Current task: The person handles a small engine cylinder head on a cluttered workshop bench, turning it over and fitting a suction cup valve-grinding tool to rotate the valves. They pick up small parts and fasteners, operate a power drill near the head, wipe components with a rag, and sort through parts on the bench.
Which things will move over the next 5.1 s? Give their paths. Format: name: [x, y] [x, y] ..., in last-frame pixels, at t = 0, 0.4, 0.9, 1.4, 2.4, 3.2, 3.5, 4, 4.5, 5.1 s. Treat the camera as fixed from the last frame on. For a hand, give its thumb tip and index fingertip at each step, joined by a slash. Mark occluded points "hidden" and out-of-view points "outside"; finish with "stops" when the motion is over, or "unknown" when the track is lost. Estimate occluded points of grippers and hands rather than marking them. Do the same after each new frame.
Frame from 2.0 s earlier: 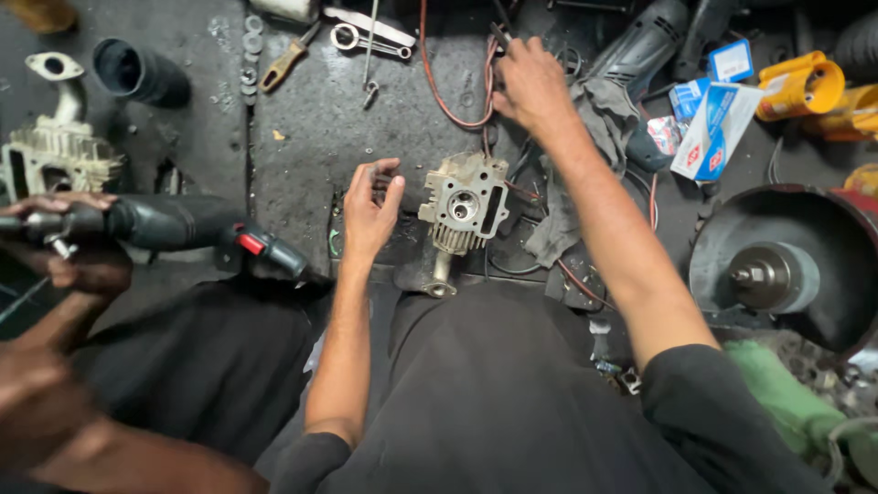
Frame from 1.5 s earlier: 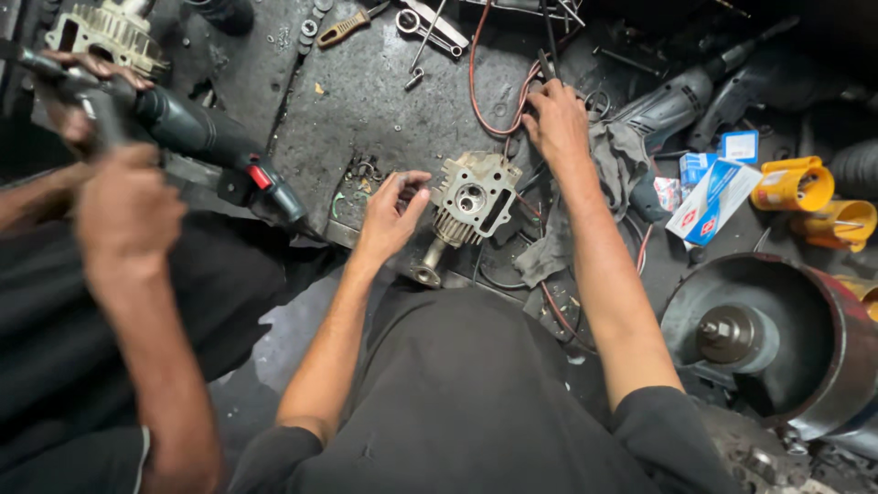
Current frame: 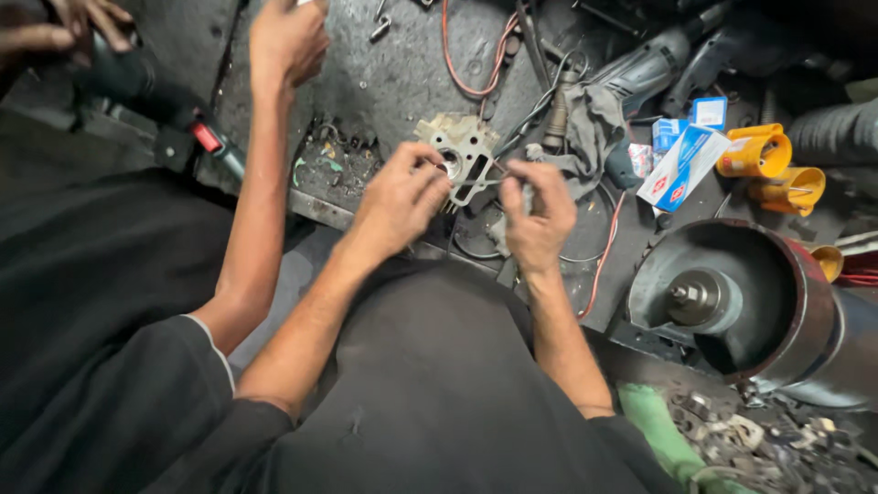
small finned cylinder head: [456, 159] [463, 168] [466, 166] [459, 166] [445, 137] [452, 159] stops
steel engine valve: [477, 181] [469, 174] [468, 174] [453, 174] hidden hidden [427, 172] [411, 181] [437, 191] [450, 206]
left hand: [442, 184]/[436, 176] [434, 229]/[413, 194] [433, 226]/[418, 195] [428, 227]/[414, 200] [450, 154]/[447, 119] [447, 218]/[436, 203] [450, 192]/[438, 153] [428, 190]/[424, 168] [455, 203]/[453, 182] [466, 221]/[468, 200]
right hand: [507, 183]/[515, 167] [485, 183]/[487, 187] [466, 197]/[459, 188] [493, 191]/[490, 179] [437, 68]/[438, 58] [446, 198]/[432, 170] [516, 132]/[504, 119] [511, 49]/[520, 42] [519, 67]/[536, 25] [464, 102]/[472, 88]

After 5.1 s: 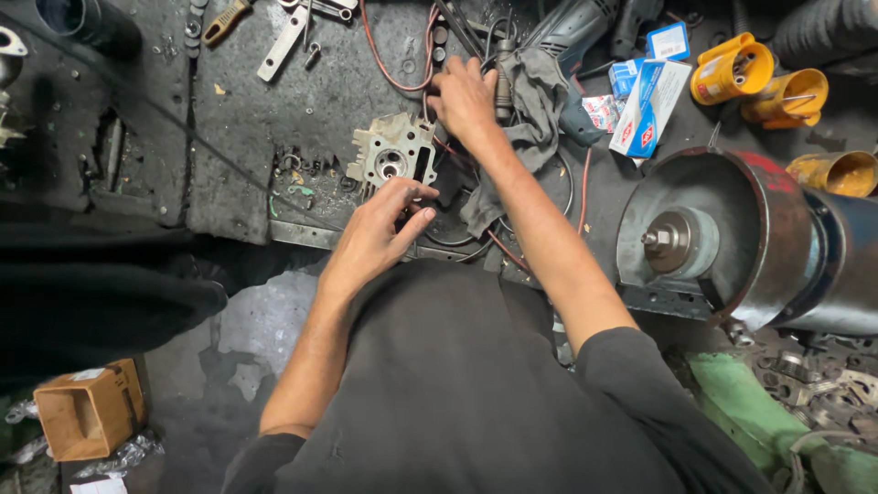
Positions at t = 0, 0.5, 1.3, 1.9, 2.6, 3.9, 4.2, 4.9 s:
grey rag: [535, 117] [535, 117] [516, 155] [511, 172] [555, 161] [581, 123] stops
steel engine valve: [420, 203] [429, 195] [443, 184] [499, 224] hidden [475, 119] [510, 162] [478, 177]
left hand: [432, 214]/[431, 193] [411, 211]/[407, 175] [439, 194]/[430, 181] [477, 239]/[492, 242] [458, 228]/[472, 238] [385, 208]/[352, 182] [434, 219]/[369, 180] [413, 221]/[359, 183]
right hand: [428, 101]/[432, 86] [458, 163]/[453, 159] [529, 176]/[540, 161] [520, 193]/[546, 176] [584, 166]/[626, 144] [485, 120]/[488, 108] [515, 158]/[512, 152] [486, 172]/[481, 166]

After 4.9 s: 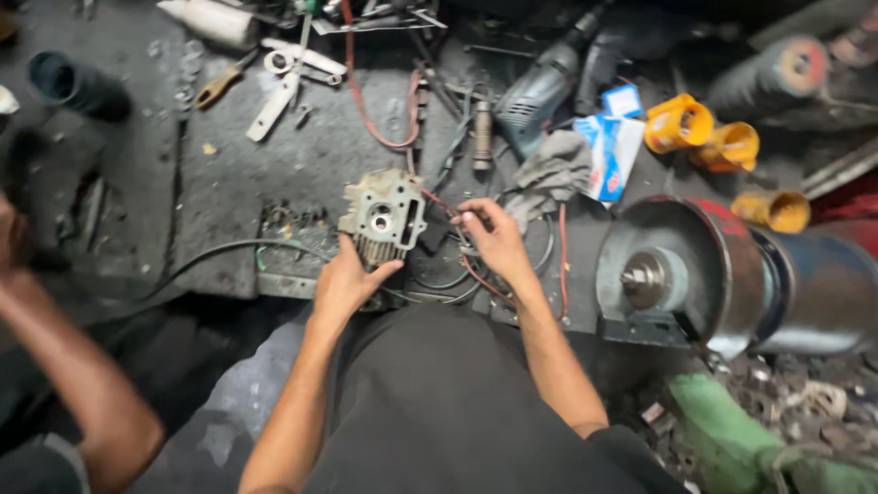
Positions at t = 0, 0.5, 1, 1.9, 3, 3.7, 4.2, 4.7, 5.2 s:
grey rag: [551, 174] [551, 174] [551, 174] [426, 283] [503, 232] stops
left hand: [399, 265]/[343, 230] [393, 264]/[333, 230] [385, 265]/[331, 241] [407, 248]/[435, 238] [553, 217]/[557, 186] [592, 148]/[589, 129] [557, 170]/[569, 159] [575, 192]/[573, 192] [590, 163]/[588, 149]
right hand: [466, 216]/[461, 210] [465, 217]/[461, 210] [481, 204]/[492, 185] [443, 263]/[433, 247] [625, 345]/[662, 302] [597, 387]/[628, 388] [577, 448]/[624, 439] [602, 482]/[603, 473] [579, 480]/[592, 474]

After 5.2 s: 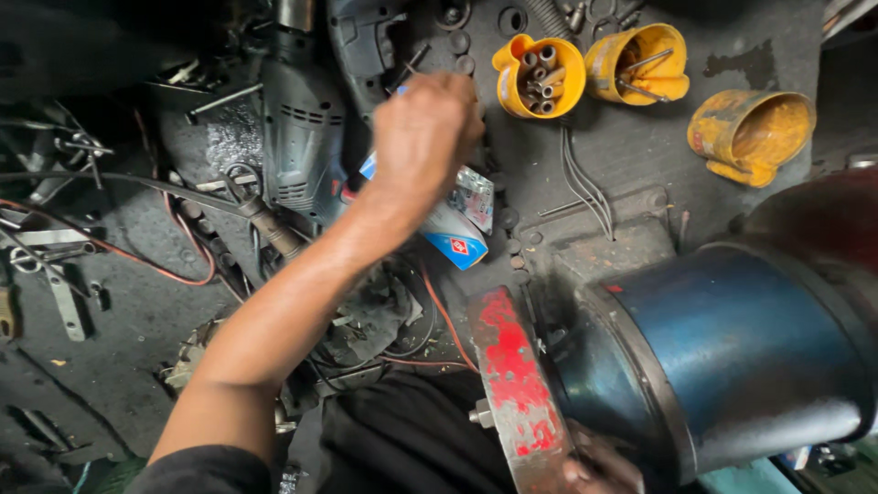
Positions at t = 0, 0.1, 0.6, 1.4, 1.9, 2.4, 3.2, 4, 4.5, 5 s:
small finned cylinder head: [192, 365] [192, 365] [192, 365] [192, 365] [192, 365] [192, 365] [192, 365] [305, 250] [316, 236] [309, 241]
steel engine valve: hidden hidden hidden hidden [421, 141] [346, 284] [273, 473] [272, 313] [270, 324] [260, 330]
left hand: [472, 118]/[459, 105] [450, 97]/[435, 89] [422, 67]/[431, 67] [458, 60]/[444, 52] [403, 113]/[397, 98] [365, 261]/[335, 224] [353, 405]/[295, 346] [347, 313]/[324, 291] [354, 304]/[344, 282] [339, 314]/[326, 294]
right hand: [575, 465]/[594, 447] [571, 464]/[583, 458] [571, 450]/[561, 412] [574, 449]/[591, 429] [540, 458]/[580, 431] [562, 405]/[584, 410] [352, 451]/[299, 446] [309, 260]/[305, 279] [309, 287]/[298, 292] [325, 278]/[308, 263]

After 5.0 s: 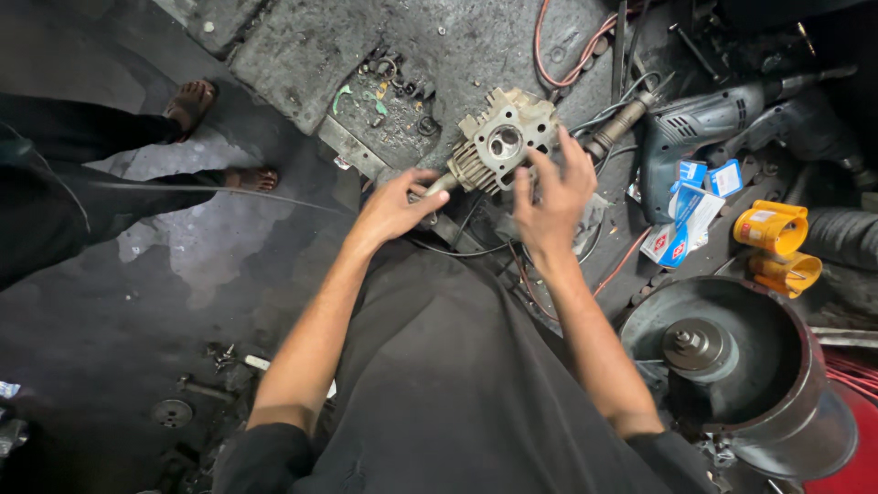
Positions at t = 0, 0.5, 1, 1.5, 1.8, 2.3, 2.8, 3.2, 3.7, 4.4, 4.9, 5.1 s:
small finned cylinder head: [505, 139] [503, 138] [503, 138] [491, 149] [490, 150] [485, 150] [488, 147] [510, 138] stops
steel engine valve: [498, 145] [498, 145] [498, 145] [506, 144] [506, 147] [505, 145] [500, 145] [524, 163] [537, 208] hidden hidden hidden
left hand: [442, 196]/[426, 172] [427, 236]/[438, 153] [434, 192]/[428, 134] [446, 181]/[438, 147] [447, 183]/[443, 145] [446, 177]/[443, 143] [450, 180]/[436, 139] [488, 193]/[484, 152] [510, 212]/[508, 195] [515, 296]/[504, 301] [588, 310]/[589, 313] [619, 248]/[645, 257]
right hand: [521, 173]/[531, 153] [445, 254]/[448, 213] [530, 176]/[542, 173] [505, 154]/[520, 154] [497, 160]/[510, 158] [504, 170]/[508, 161] [491, 160]/[509, 159] [547, 159]/[563, 173] [549, 208]/[569, 217] [555, 322]/[563, 335] [634, 467]/[667, 488] outside

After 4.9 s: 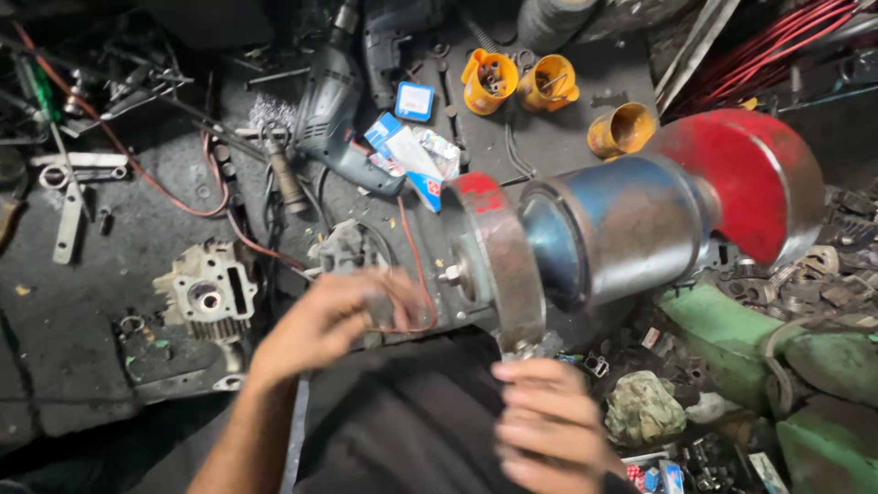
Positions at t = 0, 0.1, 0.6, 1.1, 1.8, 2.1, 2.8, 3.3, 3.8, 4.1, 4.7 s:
left hand: [384, 324]/[391, 324] [378, 245]/[397, 230] [441, 112]/[443, 96] [455, 123]/[449, 106] [540, 102]/[534, 87] [447, 175]/[441, 166] [441, 138]/[434, 120] [406, 195]/[406, 176] [444, 264]/[443, 251] [439, 282]/[442, 259] [377, 284]/[371, 262]
right hand: [475, 442]/[495, 443] [588, 385]/[612, 383] [559, 310]/[553, 313] [547, 408]/[545, 409] [562, 378]/[559, 376] [569, 374]/[561, 369] [586, 350]/[590, 356] [621, 296]/[609, 304] [626, 282]/[619, 281] [612, 323]/[616, 328] [443, 333]/[430, 321]

